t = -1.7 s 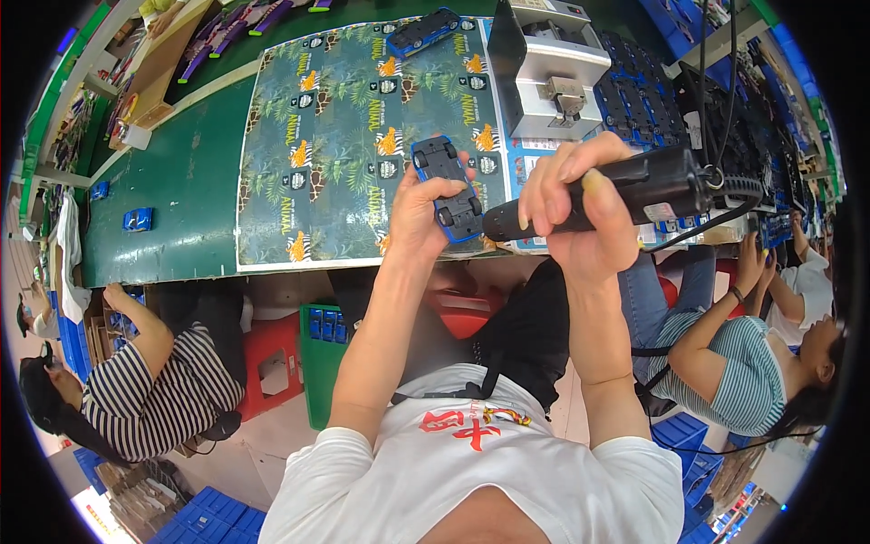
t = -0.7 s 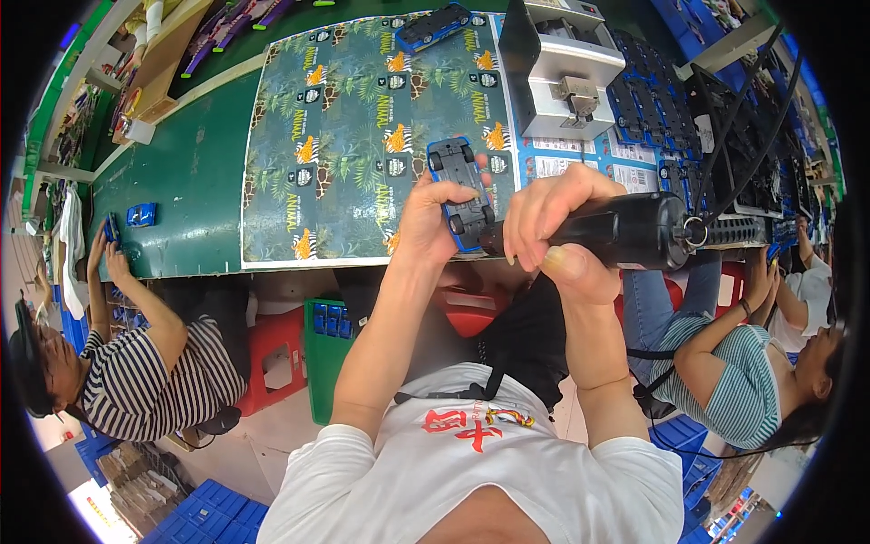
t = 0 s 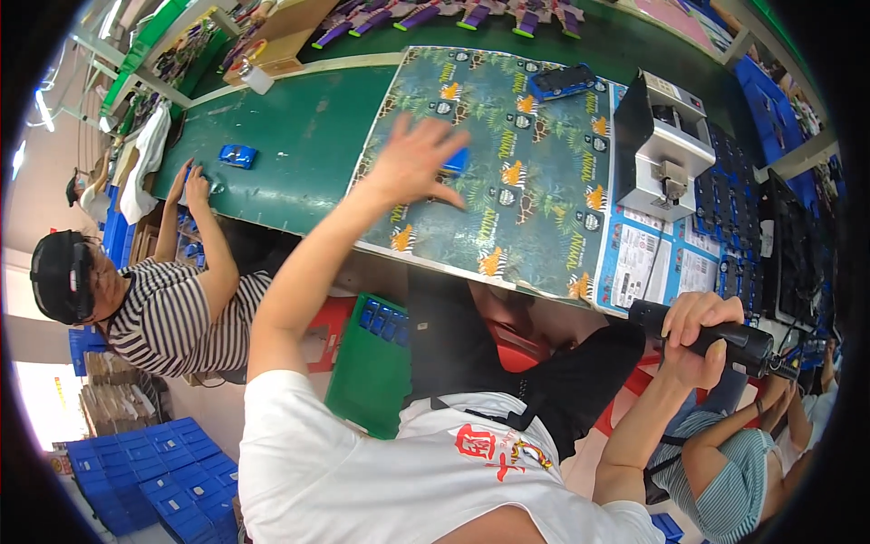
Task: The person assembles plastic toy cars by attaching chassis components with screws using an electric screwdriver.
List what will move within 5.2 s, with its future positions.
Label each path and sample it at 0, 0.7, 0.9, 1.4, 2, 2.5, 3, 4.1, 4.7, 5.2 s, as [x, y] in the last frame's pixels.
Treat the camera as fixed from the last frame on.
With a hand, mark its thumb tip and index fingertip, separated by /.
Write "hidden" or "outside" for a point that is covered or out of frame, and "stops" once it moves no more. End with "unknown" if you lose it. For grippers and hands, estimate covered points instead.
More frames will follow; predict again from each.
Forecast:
black electric screwdriver: [700, 335] [715, 407] [724, 423] [719, 422] [756, 390] [745, 219] [746, 202] [736, 256] [682, 259] [690, 230]
blue toy car: [450, 159] [253, 151] stops
blue toy car body: hidden hidden hidden [703, 248] [630, 263] [563, 237] [560, 239] [561, 236] [563, 235] [559, 249]
black toy car chassis plate: hidden hidden hidden [705, 247] [631, 263] [563, 237] [560, 239] [561, 236] [563, 235] [558, 252]
left hand: [459, 206]/[461, 134] [673, 275]/[672, 255] [692, 264]/[692, 250] [714, 263]/[687, 261] [638, 236]/[644, 235] [571, 214]/[576, 210] [572, 221]/[575, 207] [568, 211]/[575, 204] [573, 213]/[581, 199] [567, 214]/[575, 203]
right hand: [720, 353]/[711, 319] [676, 439]/[683, 400] [687, 455]/[696, 416] [676, 436]/[691, 407] [756, 409]/[752, 376] [764, 195]/[755, 188] [756, 177]/[747, 170] [723, 232]/[713, 227] [620, 253]/[633, 243] [631, 217]/[637, 233]

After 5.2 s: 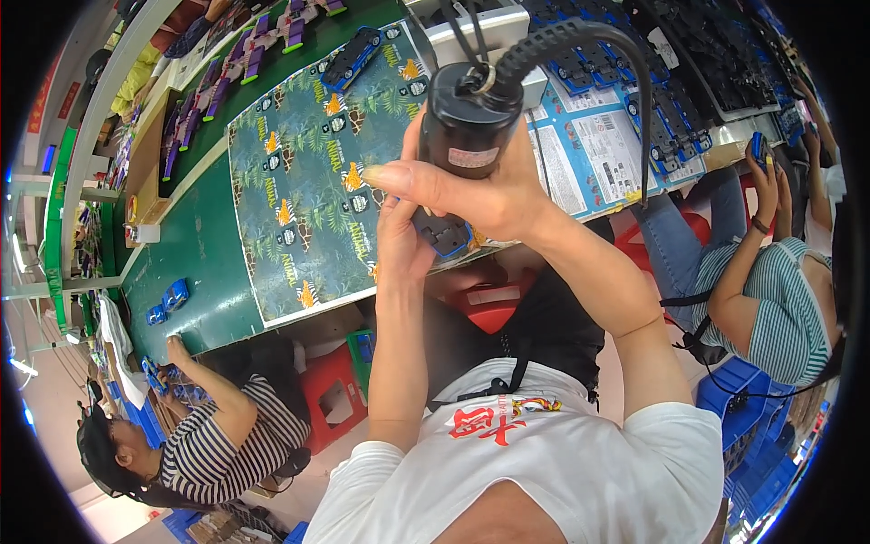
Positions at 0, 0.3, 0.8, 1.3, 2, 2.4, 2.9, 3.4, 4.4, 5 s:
black electric screwdriver: [465, 136] [430, 116] [430, 116] [447, 107] [576, 105] stops
blue toy car body: [434, 215] [432, 215] [436, 215] [439, 212] [483, 244] [535, 304] [545, 306] [546, 298] [549, 288] [542, 287]
black toy car chassis plate: [435, 218] [432, 215] [436, 215] [439, 212] [483, 244] [541, 306] [551, 308] [546, 298] [558, 294] [547, 287]
left hand: [413, 181]/[425, 160] [429, 187]/[431, 170] [432, 192]/[439, 175] [433, 183]/[443, 174] [491, 219]/[494, 195] [552, 291]/[552, 266] [567, 298]/[565, 277] [566, 284]/[565, 265] [568, 277]/[556, 261] [505, 256]/[547, 252]
right hand: [380, 184]/[422, 182] [359, 143]/[413, 155] [362, 93]/[393, 117] [375, 77]/[410, 111] [605, 143]/[636, 125] [545, 283]/[558, 263] [552, 276]/[572, 274] [578, 258]/[585, 259] [577, 317]/[571, 319] [566, 322]/[566, 320]

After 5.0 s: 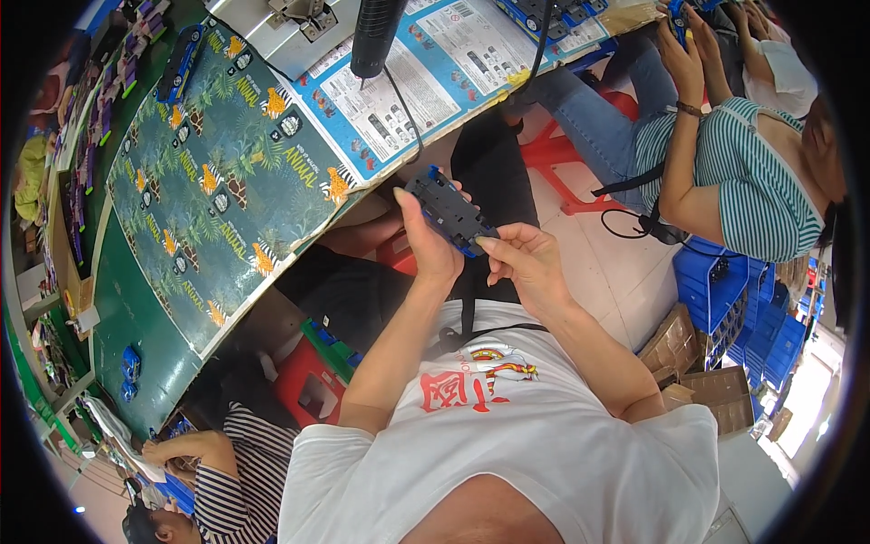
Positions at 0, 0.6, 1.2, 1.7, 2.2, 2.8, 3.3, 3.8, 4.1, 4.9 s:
blue toy car body: [446, 214] [457, 217] [460, 224] [444, 218] [365, 213] [361, 209] [361, 207] [300, 164] [285, 151] [273, 155]
black toy car chassis plate: [451, 211] [521, 146] [535, 117] [538, 97] [565, 52] [561, 48] [546, 55] [511, 99] [470, 140] [462, 135]
left hand: [389, 194]/[442, 173] [416, 189]/[453, 177] [424, 192]/[462, 177] [423, 187]/[447, 161] [319, 187]/[352, 153] [314, 187]/[343, 153] [305, 183]/[344, 151] [289, 139]/[285, 127] [278, 126]/[260, 120] [466, 193]/[418, 126]
right hand: [487, 243]/[488, 240] [565, 196]/[576, 190] [588, 168]/[595, 164] [592, 144]/[603, 140] [601, 97]/[608, 86] [591, 95]/[594, 80] [577, 86]/[578, 75] [562, 125]/[558, 105] [524, 156]/[520, 139] [506, 177]/[513, 150]

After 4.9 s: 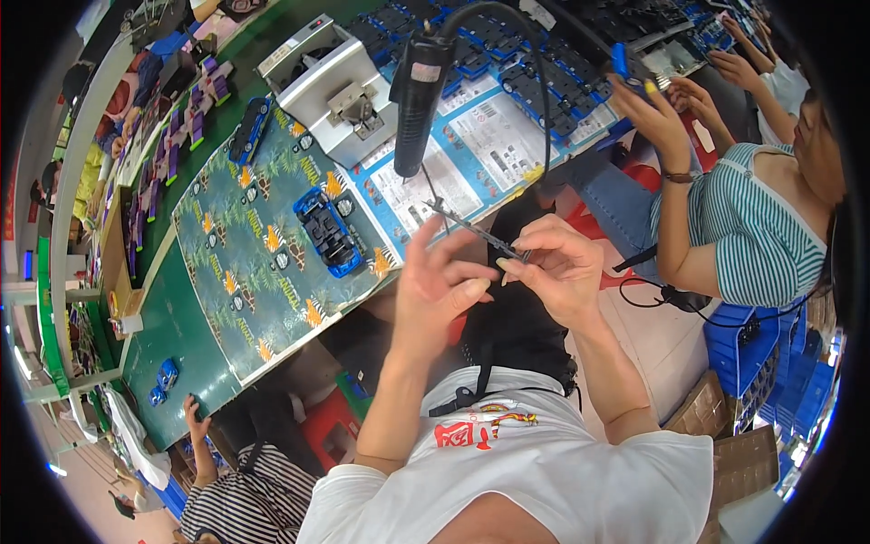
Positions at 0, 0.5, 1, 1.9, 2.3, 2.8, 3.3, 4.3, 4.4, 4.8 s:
black toy car chassis plate: [476, 231] [486, 241] [484, 256] [479, 263] [473, 263] [470, 268] [474, 273] [495, 265] [472, 270] [396, 269]
left hand: [477, 278]/[444, 220] [495, 243]/[481, 211] [494, 261]/[478, 228] [484, 261]/[469, 231] [481, 261]/[464, 232] [476, 268]/[460, 237] [480, 279]/[462, 244] [489, 274]/[477, 247] [465, 289]/[449, 264] [366, 315]/[370, 310]
right hand: [511, 265]/[515, 243] [532, 281]/[542, 237] [516, 277]/[529, 241] [512, 291]/[521, 259] [509, 288]/[511, 273] [508, 296]/[515, 263] [507, 295]/[515, 258] [539, 280]/[537, 262] [531, 275]/[526, 255] [458, 254]/[446, 207]

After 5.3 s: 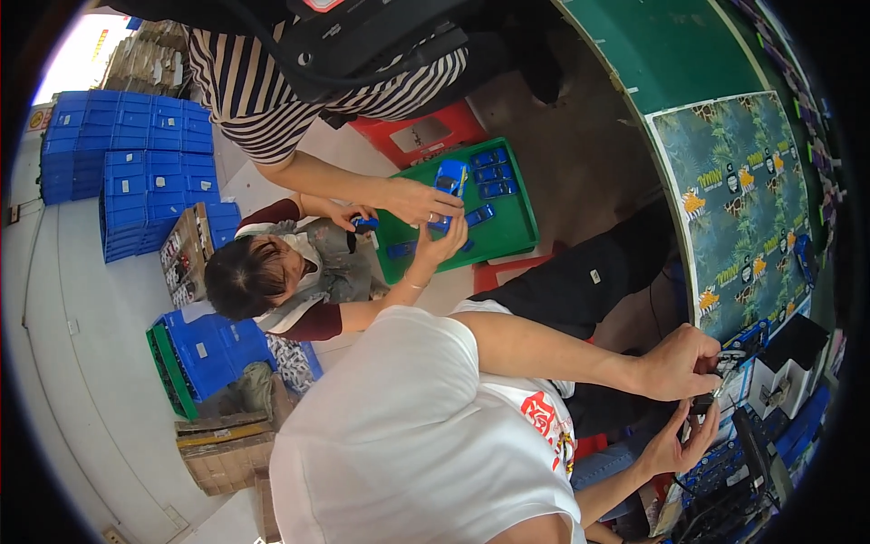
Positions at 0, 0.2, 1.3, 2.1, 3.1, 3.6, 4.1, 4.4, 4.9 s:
blue toy car body: [745, 340] [745, 340] [745, 340] [745, 340] [745, 340] [745, 340] [732, 335] [729, 331] [723, 330]
black toy car chassis plate: [704, 394] [710, 391] [744, 409] [747, 410] [740, 415] [722, 422] [725, 414] [720, 411] [734, 399]
left hand: [712, 382]/[699, 375] [710, 392]/[701, 377] [699, 370]/[690, 362] [658, 363]/[654, 355] [528, 224]/[528, 220] [690, 309]/[695, 299] [742, 347]/[748, 306] [747, 343]/[747, 314] [744, 325]/[747, 310]
right hand: [690, 405]/[716, 404] [690, 405]/[713, 402] [712, 431]/[726, 425] [716, 433]/[728, 423] [709, 433]/[725, 425] [699, 429]/[716, 432] [694, 424]/[708, 435] [690, 420]/[704, 428] [708, 418]/[721, 414]

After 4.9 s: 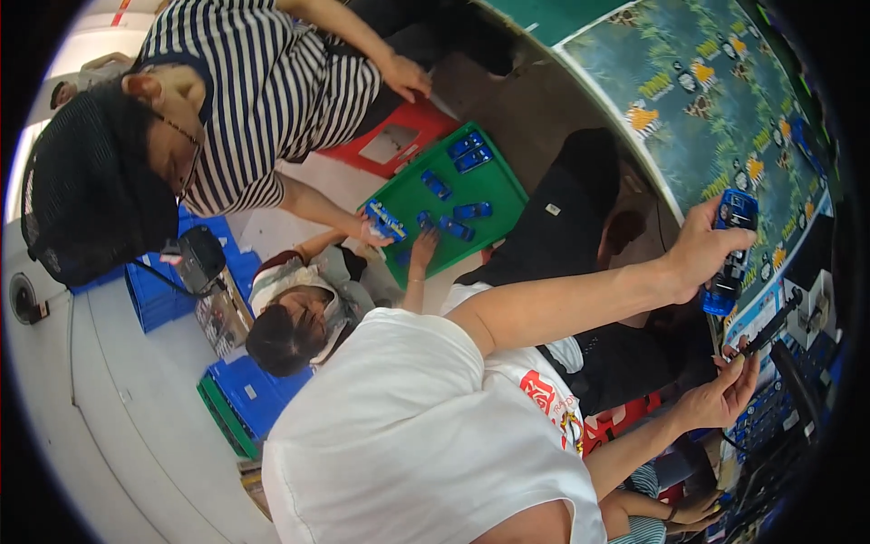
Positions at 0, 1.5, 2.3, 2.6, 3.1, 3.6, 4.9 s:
blue toy car body: [729, 253] [715, 253] [710, 256] [703, 259] [701, 276] [690, 292] [718, 278]
black toy car chassis plate: [767, 330] [727, 270] [719, 264] [710, 265] [708, 280] [698, 297] [726, 275]
left hand: [751, 240]/[750, 220] [709, 187]/[739, 221] [729, 235]/[735, 216] [726, 256]/[730, 220] [732, 276]/[736, 249] [726, 280]/[729, 274] [735, 290]/[744, 256]
right hand: [740, 359]/[755, 351] [693, 310]/[742, 314] [690, 312]/[741, 314] [693, 316]/[718, 306] [693, 318]/[704, 302] [676, 325]/[693, 311] [722, 313]/[723, 294]

